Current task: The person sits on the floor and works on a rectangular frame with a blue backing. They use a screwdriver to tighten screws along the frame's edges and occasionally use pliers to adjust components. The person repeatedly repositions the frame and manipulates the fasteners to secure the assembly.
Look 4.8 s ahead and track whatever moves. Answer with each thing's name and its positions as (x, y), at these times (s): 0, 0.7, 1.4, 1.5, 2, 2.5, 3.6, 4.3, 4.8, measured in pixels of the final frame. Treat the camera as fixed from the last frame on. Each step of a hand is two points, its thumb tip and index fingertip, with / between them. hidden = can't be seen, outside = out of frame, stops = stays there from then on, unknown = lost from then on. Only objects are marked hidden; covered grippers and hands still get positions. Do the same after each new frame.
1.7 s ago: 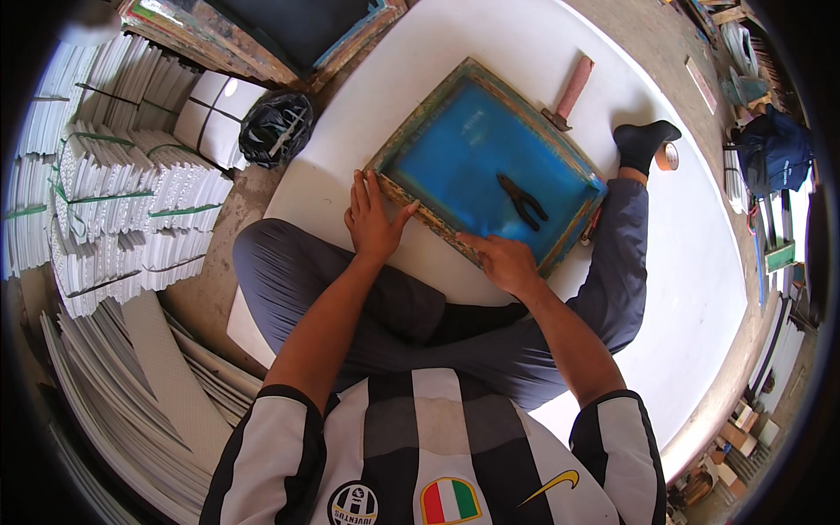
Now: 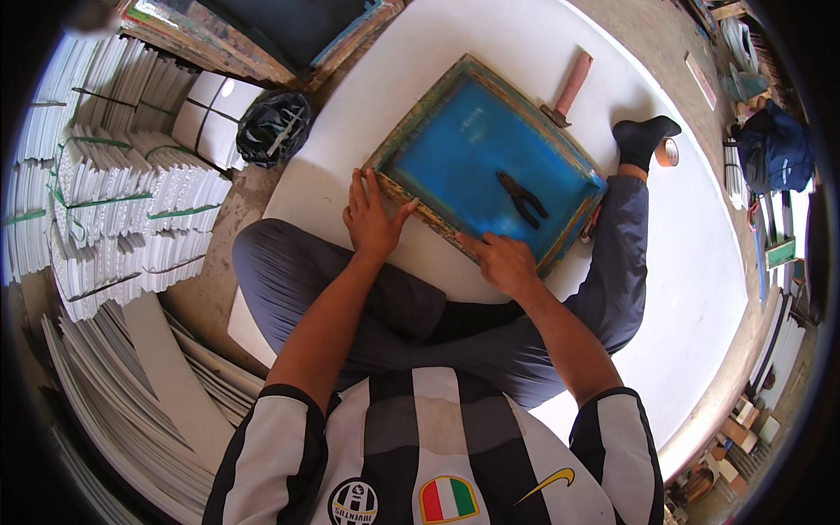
hammer with reddish handle: (570, 91) (570, 91) (570, 91) (570, 91) (577, 99) (535, 220) (504, 249) (497, 238) (472, 227)
red and black screwdriver: hidden hidden (513, 162) (527, 175) stops
right hand: (488, 257)/(461, 236) (473, 243)/(451, 219) (528, 160)/(524, 145) (544, 137)/(539, 120) (568, 113)/(563, 101) (524, 197)/(525, 180) (463, 246)/(469, 225) (452, 229)/(466, 213) (426, 215)/(437, 194)

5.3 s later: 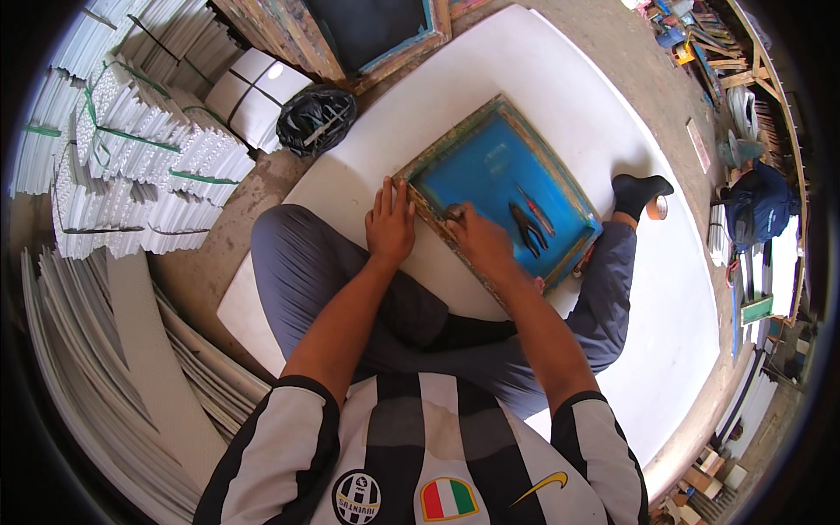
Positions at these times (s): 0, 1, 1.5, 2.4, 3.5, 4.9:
hammer with reddish handle: (490, 244) (493, 267) (522, 251) (530, 248) (507, 267) (501, 255)
left hand: (412, 209)/(402, 181) (413, 209)/(403, 183) (439, 247)/(431, 210) (454, 293)/(458, 255) (456, 293)/(452, 255) (446, 281)/(449, 254)
right hand: (450, 228)/(463, 216) (451, 250)/(462, 234) (507, 230)/(518, 226) (512, 231)/(520, 227) (479, 252)/(491, 244) (478, 238)/(488, 229)

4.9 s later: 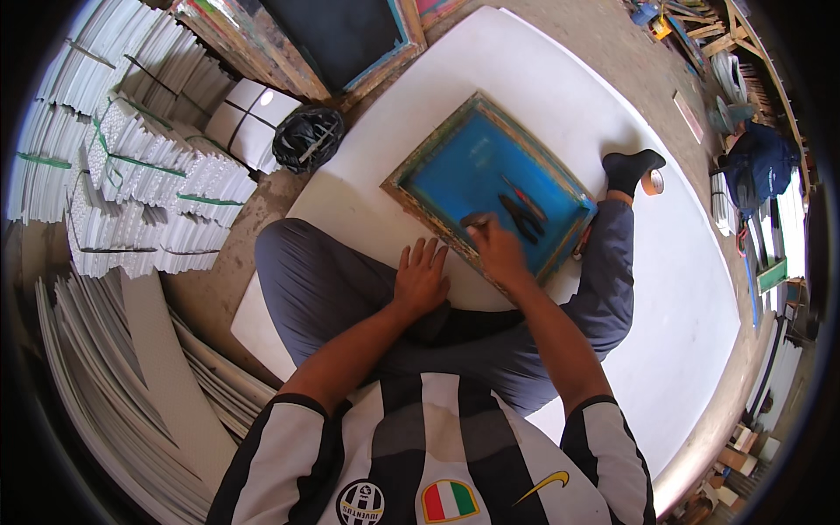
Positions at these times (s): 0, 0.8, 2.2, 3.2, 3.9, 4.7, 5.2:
wooden frame with blue screen: (490, 193) (490, 193) (490, 193) (497, 190) (505, 201) (511, 199) (512, 198)
hammer with reddish handle: (493, 243) (526, 226) (565, 144) stops
red and black screwdriver: (524, 198) (524, 198) (520, 196) (479, 204) (437, 225) (436, 242) (431, 248)
left hand: (447, 278)/(446, 250) (450, 279)/(443, 240) (406, 213)/(385, 188) (407, 208)/(400, 187) (398, 219)/(406, 202) (406, 222)/(408, 218) (409, 228)/(410, 221)
right hand: (471, 230)/(480, 221) (510, 212)/(521, 199) (518, 186)/(526, 184) (475, 200)/(475, 202) (435, 232)/(437, 214) (435, 248)/(432, 231) (429, 257)/(431, 236)

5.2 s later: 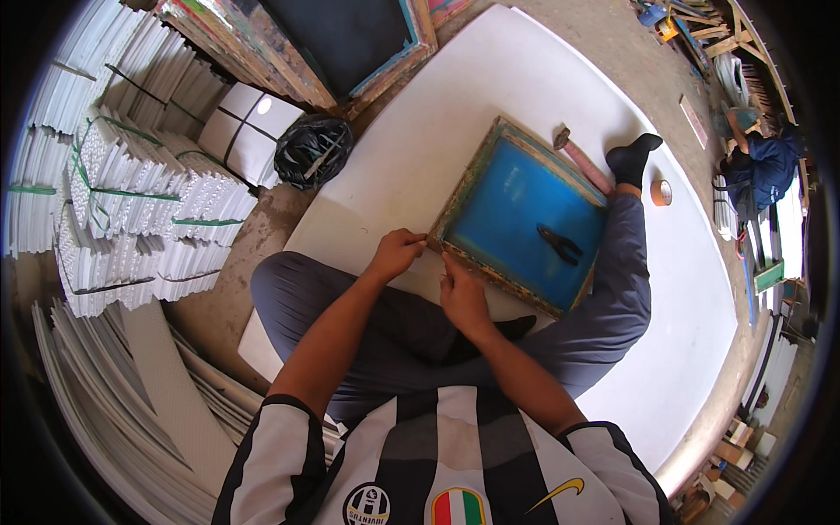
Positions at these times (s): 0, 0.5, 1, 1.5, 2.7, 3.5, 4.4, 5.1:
red and black screwdriver: (446, 269) (439, 271) (438, 265) (437, 268) (445, 264) (453, 264) (450, 262) (483, 246)
left hand: (422, 245)/(422, 237) (416, 260)/(426, 239) (409, 259)/(424, 240) (407, 261)/(424, 238) (416, 255)/(424, 233) (422, 243)/(424, 231) (424, 244)/(427, 229) (437, 243)/(429, 225)
right hand: (444, 277)/(446, 255) (430, 275)/(440, 251) (434, 281)/(441, 252) (430, 274)/(437, 253) (438, 263)/(443, 242) (453, 269)/(454, 244) (450, 267)/(452, 244) (469, 270)/(488, 251)

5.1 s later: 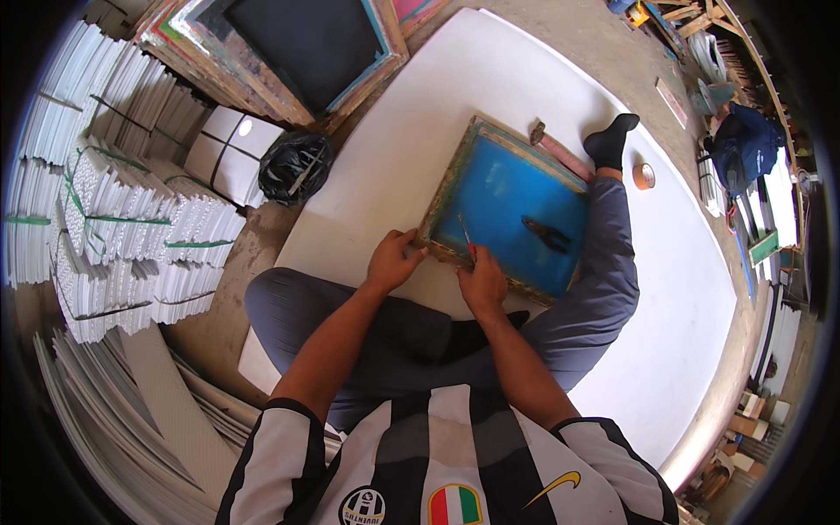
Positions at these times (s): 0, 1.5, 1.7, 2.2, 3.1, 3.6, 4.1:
wooden frame with blue screen: (512, 210) (495, 205) stops
red and black screwdriver: (470, 245) (431, 286) (430, 288) (429, 285) (421, 278) (426, 276) (433, 280)
left hand: (424, 247)/(415, 230) (410, 281)/(405, 253) (411, 275)/(401, 256) (413, 272)/(403, 255) (412, 268)/(404, 260) (410, 267)/(402, 257) (415, 273)/(409, 266)
right hand: (458, 270)/(475, 251) (431, 294)/(428, 268) (431, 296)/(427, 270) (430, 297)/(428, 269) (429, 295)/(423, 263) (424, 286)/(423, 257) (433, 287)/(433, 271)

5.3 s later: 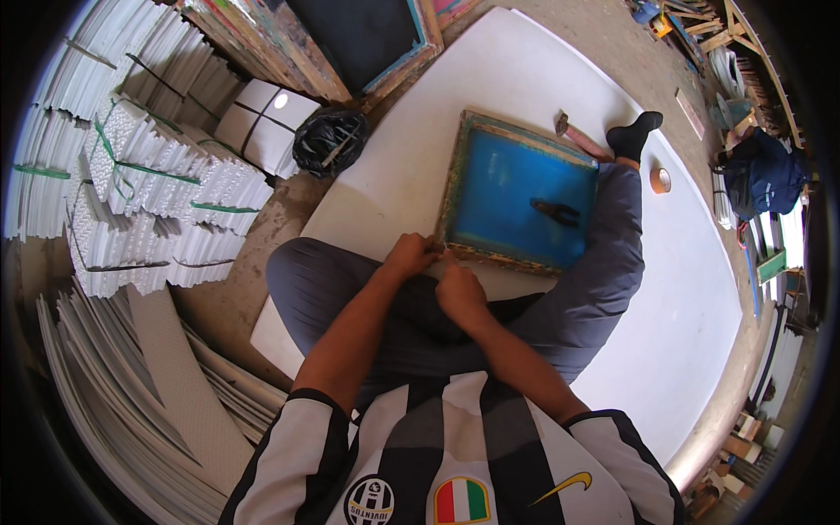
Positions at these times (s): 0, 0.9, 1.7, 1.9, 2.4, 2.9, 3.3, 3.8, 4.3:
red and black screwdriver: (449, 262) (451, 261) (453, 262) (455, 264) (454, 254) (461, 263) (460, 256) (460, 262) (487, 237)
left hand: (442, 255)/(436, 244) (437, 256)/(429, 243) (433, 256)/(426, 244) (433, 256)/(427, 245) (433, 254)/(427, 244) (435, 253)/(429, 243) (431, 249)/(430, 243) (429, 249)/(430, 241) (441, 216)/(428, 208)
right hand: (448, 273)/(447, 249) (452, 261)/(449, 244) (452, 261)/(449, 245) (456, 258)/(449, 245) (457, 259)/(453, 243) (462, 254)/(450, 243) (459, 255)/(452, 242) (460, 255)/(450, 245) (483, 245)/(481, 227)

